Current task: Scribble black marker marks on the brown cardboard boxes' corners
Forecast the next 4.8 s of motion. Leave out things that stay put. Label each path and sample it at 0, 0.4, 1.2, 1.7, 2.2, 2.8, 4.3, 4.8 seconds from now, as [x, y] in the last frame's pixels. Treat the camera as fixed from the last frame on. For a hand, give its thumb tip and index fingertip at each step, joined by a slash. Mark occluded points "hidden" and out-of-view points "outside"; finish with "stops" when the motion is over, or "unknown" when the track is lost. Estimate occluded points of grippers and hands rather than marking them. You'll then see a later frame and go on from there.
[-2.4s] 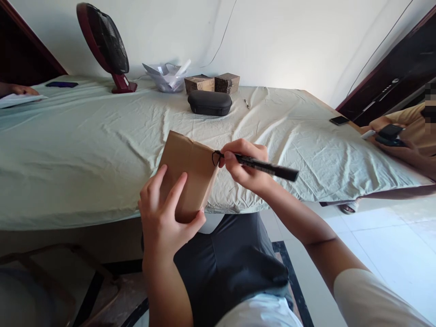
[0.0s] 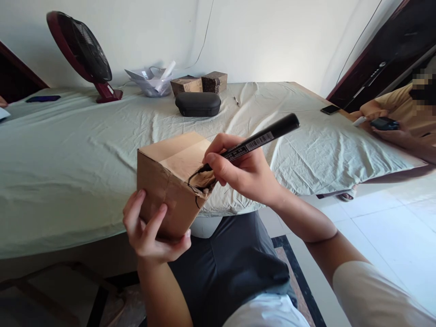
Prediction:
brown cardboard box: [174, 183] [172, 183] [179, 180] [181, 182] [185, 182] [190, 182] [176, 173] [175, 169]
black marker pen: [250, 145] [259, 137] [268, 157] [265, 161] [252, 189] [240, 193] [241, 169] [236, 158]
left hand: [184, 223]/[168, 204] [183, 226]/[160, 203] [187, 225]/[153, 195] [188, 226]/[157, 191] [187, 225]/[156, 188] [191, 217]/[165, 186] [191, 209]/[144, 182] unknown
right hand: [194, 159]/[211, 167] [209, 148]/[222, 163] [218, 160]/[215, 169] [217, 159]/[216, 166] [210, 176]/[205, 175] [215, 176]/[207, 174] [233, 178]/[240, 161] [235, 162]/[232, 156]

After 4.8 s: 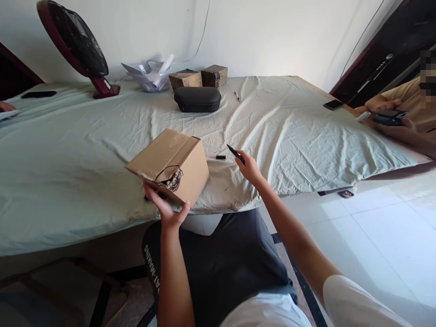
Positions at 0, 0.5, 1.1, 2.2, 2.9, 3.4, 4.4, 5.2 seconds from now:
brown cardboard box: [175, 167] [174, 164] [174, 163] [175, 163] [173, 162] [172, 162] [173, 162] [209, 156]
black marker pen: [237, 154] [239, 162] [235, 162] [227, 160] [229, 150] [233, 154] [235, 160] [246, 160]
black marker cap: [221, 157] [221, 157] [221, 157] [213, 155] [220, 145] [223, 154] [223, 157] hidden
black smartphone: hidden [152, 191] [152, 191] [152, 191] [152, 191] [152, 191] [152, 191] [162, 176]
right hand: [236, 159]/[233, 152] [238, 164]/[235, 160] [235, 163]/[229, 158] [215, 157]/[214, 157] [224, 150]/[221, 147] [216, 154]/[224, 158] [217, 157]/[218, 156] [217, 187]/[228, 141]

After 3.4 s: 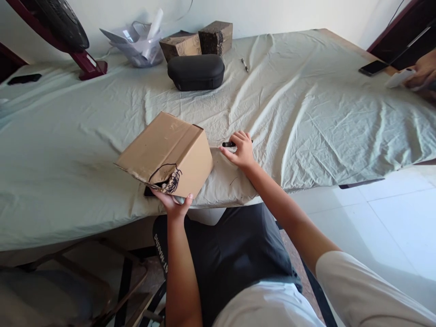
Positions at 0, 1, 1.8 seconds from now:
brown cardboard box: [168, 156] [170, 156] [209, 151]
black marker pen: [238, 143] [242, 149] [256, 154]
black smartphone: [149, 191] [149, 191] [161, 170]
left hand: [194, 194]/[145, 176] [193, 194]/[148, 176] [171, 176]/[155, 165]
right hand: [219, 144]/[228, 148] [221, 146]/[221, 145] [219, 189]/[232, 130]

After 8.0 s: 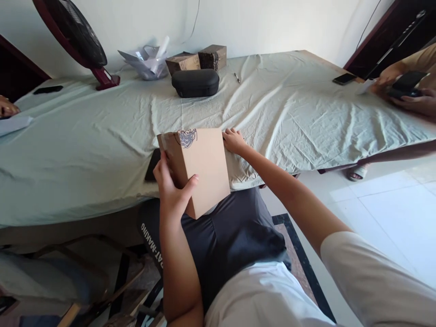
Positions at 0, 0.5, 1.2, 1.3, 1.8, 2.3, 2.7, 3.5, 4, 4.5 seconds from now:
brown cardboard box: [198, 169] [196, 172] [193, 171] [194, 171] [190, 167] [183, 157] [179, 157] [183, 155] stops
black marker pen: hidden hidden [233, 106] [252, 93] [231, 147] [228, 157] [225, 159] [226, 158] [223, 163] [220, 158]
left hand: [197, 176]/[166, 151] [196, 177]/[172, 152] [193, 176]/[163, 150] [191, 175]/[163, 150] [194, 172]/[162, 149] [202, 171]/[163, 146] [205, 170]/[159, 146] [215, 170]/[173, 147] stops
right hand: [223, 141]/[222, 138] [220, 140]/[221, 138] [233, 112]/[227, 112] [235, 99]/[234, 100] [211, 130]/[202, 132] [209, 141]/[206, 142] [198, 144]/[198, 148] [197, 140]/[196, 141] [202, 144]/[202, 146] [199, 141]/[202, 145]

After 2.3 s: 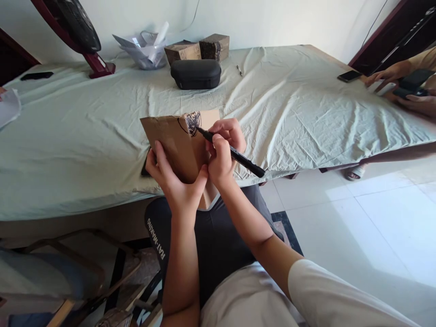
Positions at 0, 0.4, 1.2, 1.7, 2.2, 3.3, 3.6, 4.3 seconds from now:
brown cardboard box: [183, 151] [179, 150] [183, 149] [185, 149] [182, 149] [169, 144] stops
black marker pen: [232, 153] [228, 155] [229, 153] [225, 159] [223, 153] [244, 137] [243, 140] [242, 134]
left hand: [203, 167]/[160, 138] [205, 166]/[156, 138] [217, 166]/[172, 139] [217, 168]/[174, 140] [216, 168]/[173, 141] [200, 187]/[147, 154] [199, 188]/[147, 154] [199, 186]/[153, 157]
right hand: [212, 134]/[208, 135] [199, 138]/[199, 142] [198, 133]/[197, 134] [203, 137]/[203, 140] [200, 134]/[203, 139] [201, 139]/[212, 146] [197, 143]/[209, 147] [200, 137]/[214, 138]

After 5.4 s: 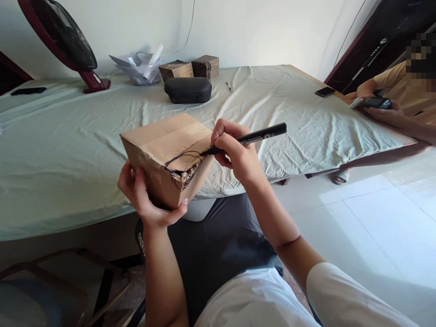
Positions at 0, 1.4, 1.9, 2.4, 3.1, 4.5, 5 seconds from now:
brown cardboard box: [168, 161] hidden hidden [171, 160] [167, 145] [171, 147] [171, 147]
black marker pen: [245, 140] [229, 169] [218, 184] [234, 163] [226, 158] [222, 140] [224, 146]
right hand: [211, 139]/[221, 145] [190, 154]/[195, 161] [175, 167]/[176, 171] [218, 153]/[221, 151] [222, 155]/[220, 149] [213, 144]/[210, 141] [208, 145]/[206, 145]

